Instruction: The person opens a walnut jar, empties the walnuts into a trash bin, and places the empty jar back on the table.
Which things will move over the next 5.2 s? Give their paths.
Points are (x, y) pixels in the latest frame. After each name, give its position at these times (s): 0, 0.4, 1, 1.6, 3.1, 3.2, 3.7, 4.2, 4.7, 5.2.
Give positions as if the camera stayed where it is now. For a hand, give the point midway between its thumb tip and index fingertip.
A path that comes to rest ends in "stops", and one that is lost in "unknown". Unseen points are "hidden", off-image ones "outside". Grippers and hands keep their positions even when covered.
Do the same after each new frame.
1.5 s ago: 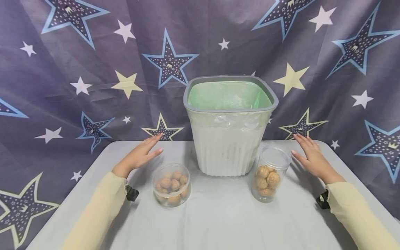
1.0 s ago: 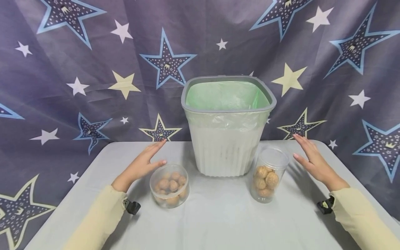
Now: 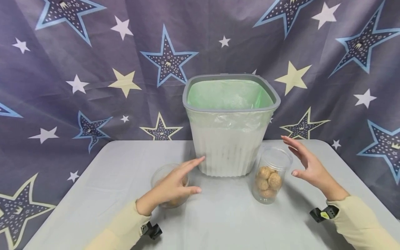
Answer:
tall clear plastic jar of walnuts: (269, 178) (269, 178) (269, 178) (269, 178) (267, 178) (266, 178) (264, 179) (255, 177) (243, 175) (232, 172)
clear round plastic jar lid: (276, 157) (276, 157) (276, 157) (277, 156) (271, 159) (271, 159) (269, 158) (267, 156) (262, 157) (259, 158)
left hand: (199, 173) (223, 186) (249, 186) (255, 181) (262, 183) (263, 183) (260, 186) (249, 184) (234, 183) (221, 178)
right hand: (282, 155) (279, 156) (274, 157) (271, 156) (266, 156) (266, 156) (265, 155) (263, 154) (257, 154) (255, 155)

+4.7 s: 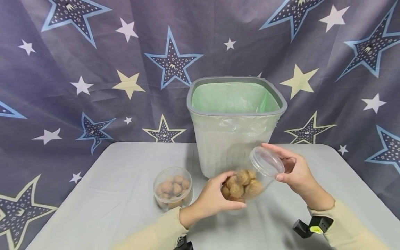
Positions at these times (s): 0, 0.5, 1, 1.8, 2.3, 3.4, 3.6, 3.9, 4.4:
tall clear plastic jar of walnuts: (248, 180) (236, 177) (232, 178) (230, 180) (228, 180) (229, 184) (229, 184) (227, 179) (226, 180)
clear round plastic jar lid: (267, 162) (264, 163) (260, 167) (256, 171) (254, 173) (257, 176) (256, 176) (254, 171) (252, 173)
left hand: (238, 188) (226, 183) (219, 184) (216, 185) (215, 184) (215, 188) (216, 187) (213, 183) (212, 184)
right hand: (263, 159) (261, 160) (255, 165) (250, 168) (249, 169) (250, 172) (249, 167) (250, 166) (251, 170)

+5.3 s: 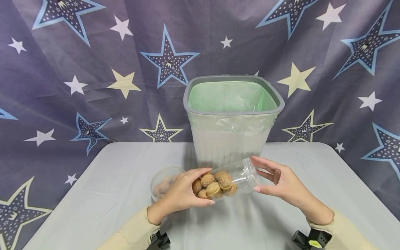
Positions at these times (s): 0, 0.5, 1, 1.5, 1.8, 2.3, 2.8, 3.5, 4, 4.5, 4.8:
clear round plastic jar lid: (252, 174) (253, 177) (252, 177) (250, 173) (250, 174) (251, 174) (252, 177) (254, 183) (252, 182) stops
right hand: (249, 172) (250, 177) (251, 176) (248, 170) (248, 170) (248, 169) (249, 173) (252, 180) (252, 170) (248, 176) (248, 176)

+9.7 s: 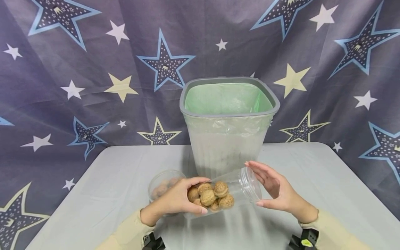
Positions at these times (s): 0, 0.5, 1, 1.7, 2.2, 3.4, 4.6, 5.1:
clear round plastic jar lid: (251, 185) (248, 181) (246, 181) (246, 182) (247, 182) (244, 178) (245, 182) (246, 187)
right hand: (249, 180) (249, 169) (246, 173) (245, 175) (245, 179) (244, 177) (242, 181) (244, 186)

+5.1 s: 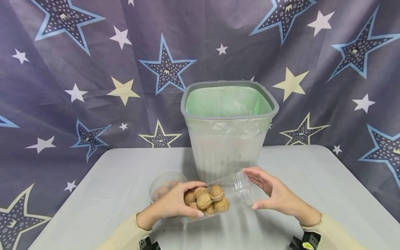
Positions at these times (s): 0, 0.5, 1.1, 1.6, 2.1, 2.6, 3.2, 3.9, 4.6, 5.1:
tall clear plastic jar of walnuts: (217, 195) (217, 191) (220, 190) (220, 190) (220, 191) (219, 192) (215, 192) (211, 190) (210, 186) (207, 183)
clear round plastic jar lid: (246, 188) (245, 182) (246, 181) (246, 181) (248, 181) (249, 182) (253, 180) (250, 185) (248, 206) (252, 208)
left hand: (202, 198) (203, 195) (206, 194) (206, 195) (206, 195) (204, 196) (202, 195) (199, 194) (196, 190) (193, 186)
right hand: (244, 187) (246, 176) (242, 176) (242, 176) (242, 176) (243, 178) (248, 176) (247, 183) (241, 201) (243, 204)

